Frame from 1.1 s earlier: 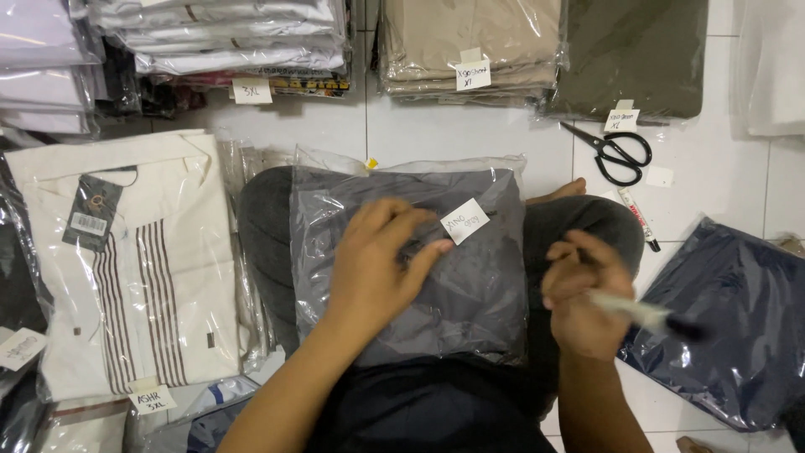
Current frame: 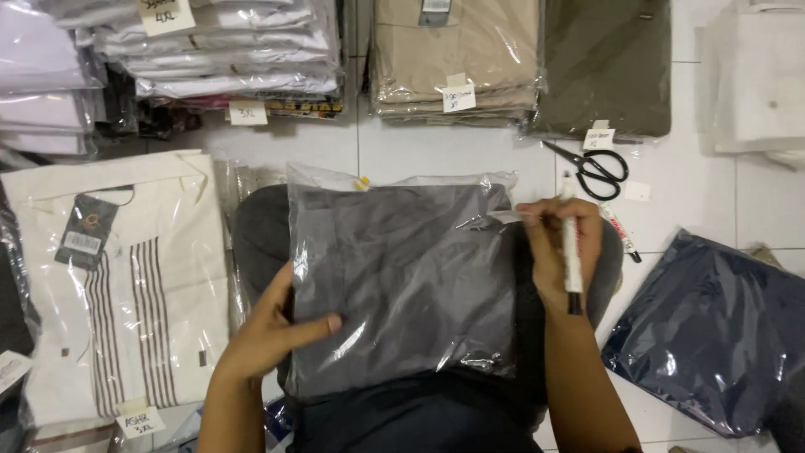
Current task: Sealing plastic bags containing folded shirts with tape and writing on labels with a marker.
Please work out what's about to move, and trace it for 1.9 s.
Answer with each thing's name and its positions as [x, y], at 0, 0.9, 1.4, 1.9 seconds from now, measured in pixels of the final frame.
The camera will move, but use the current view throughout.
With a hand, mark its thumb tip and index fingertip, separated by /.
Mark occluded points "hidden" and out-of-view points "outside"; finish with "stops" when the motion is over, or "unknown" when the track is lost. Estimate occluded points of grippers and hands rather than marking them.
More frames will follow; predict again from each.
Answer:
gray folded garment in clear plastic bag: [402, 282] [578, 323] [578, 308] [587, 311]
small white handwritten label: [502, 218] [642, 325] [640, 282] [609, 281]
white marker with black cap: [571, 255] [728, 376] [681, 332] [669, 332]
left hand: [340, 326]/[326, 256] [586, 285]/[602, 254] [589, 275]/[590, 243] [511, 290]/[548, 232]
right hand: [526, 221]/[556, 218] [655, 329]/[709, 335] [654, 293]/[691, 306] [624, 289]/[663, 293]

